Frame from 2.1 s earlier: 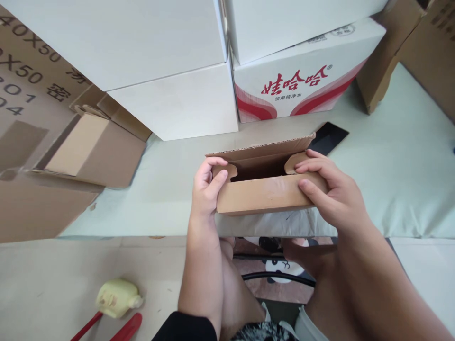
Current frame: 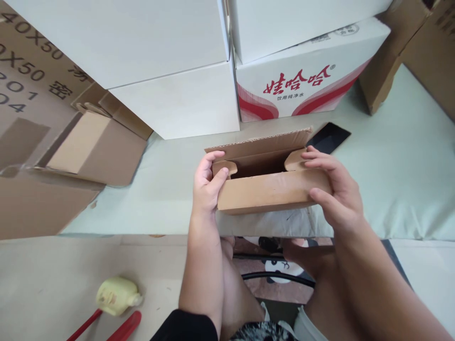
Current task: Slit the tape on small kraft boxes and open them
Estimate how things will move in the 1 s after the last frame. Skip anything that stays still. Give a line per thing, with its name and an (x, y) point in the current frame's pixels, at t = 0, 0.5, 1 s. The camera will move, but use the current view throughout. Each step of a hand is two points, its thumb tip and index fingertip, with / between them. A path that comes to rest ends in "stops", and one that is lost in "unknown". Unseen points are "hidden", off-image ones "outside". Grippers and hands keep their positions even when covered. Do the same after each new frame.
left hand: (231, 167)/(223, 156) (218, 166)/(205, 157) (217, 167)/(209, 157)
right hand: (306, 188)/(304, 166) (299, 202)/(322, 150) (314, 219)/(323, 158)

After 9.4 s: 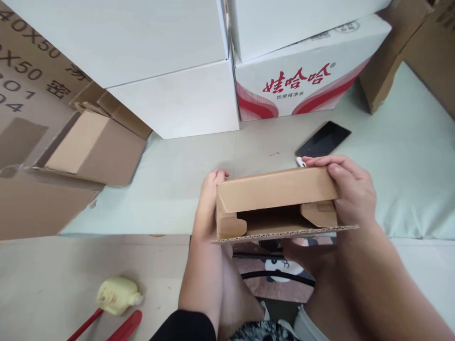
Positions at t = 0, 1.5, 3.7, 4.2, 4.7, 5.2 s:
small kraft cardboard box: (277, 204) (273, 194) (274, 191) (275, 192) (274, 192) (268, 191)
white utility knife: (301, 162) (301, 162) hidden (321, 152) (343, 173) (330, 193)
right hand: (324, 162)/(315, 168) (319, 166)/(318, 169) (307, 174)/(307, 178) (319, 159)/(318, 153) (318, 178)/(321, 168) (322, 247)/(300, 190)

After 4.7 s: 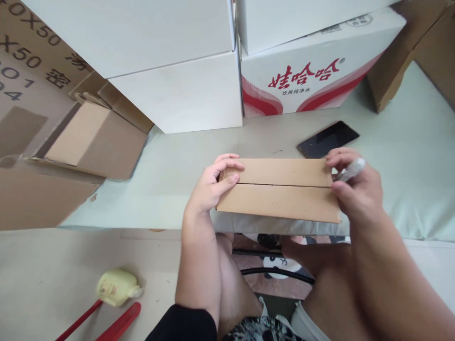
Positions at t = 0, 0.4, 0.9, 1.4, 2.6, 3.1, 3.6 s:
small kraft cardboard box: (277, 189) (271, 188) (272, 187) (277, 201) (276, 180) (273, 178) (278, 176)
white utility knife: (350, 171) (336, 191) (349, 197) (352, 168) (364, 197) (381, 211) (381, 208)
left hand: (244, 176)/(242, 171) (236, 175)/(235, 169) (223, 166)/(232, 166) (235, 181)/(233, 154) (222, 155)/(236, 164) (214, 153)/(226, 157) (220, 153)/(234, 162)
right hand: (323, 177)/(327, 166) (326, 246)/(304, 188) (306, 208)/(303, 180) (329, 168)/(311, 166) (328, 188)/(319, 173) (360, 216)/(328, 178) (340, 198)/(343, 181)

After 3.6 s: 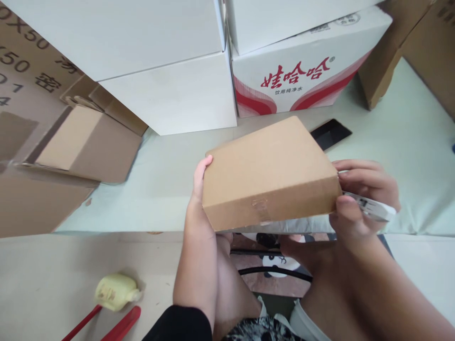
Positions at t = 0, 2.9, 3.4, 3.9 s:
small kraft cardboard box: (270, 176) (279, 173) stops
white utility knife: (368, 206) (371, 181) stops
right hand: (329, 196)/(332, 179) (341, 173)/(336, 181) stops

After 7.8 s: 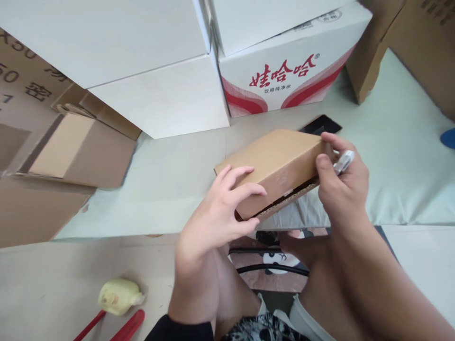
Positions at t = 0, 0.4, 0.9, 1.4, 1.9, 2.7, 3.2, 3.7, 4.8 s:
small kraft cardboard box: (276, 172) (266, 168) (262, 163) stops
white utility knife: (343, 163) (384, 171) (362, 175) (338, 176) (322, 176) (328, 182) (329, 183) (330, 183) (325, 183)
left hand: (254, 217)/(264, 198) (238, 192)/(244, 178) (233, 183)/(236, 168) (237, 183)/(230, 155) (239, 184)/(233, 158) (239, 182)/(232, 156) stops
right hand: (318, 156)/(319, 138) (377, 151)/(365, 156) (434, 165)/(333, 161) (319, 169)/(310, 161) (299, 171)/(295, 161) (302, 175)/(296, 171) (303, 175)/(297, 174) (303, 176)/(298, 174) (300, 175)/(294, 171)

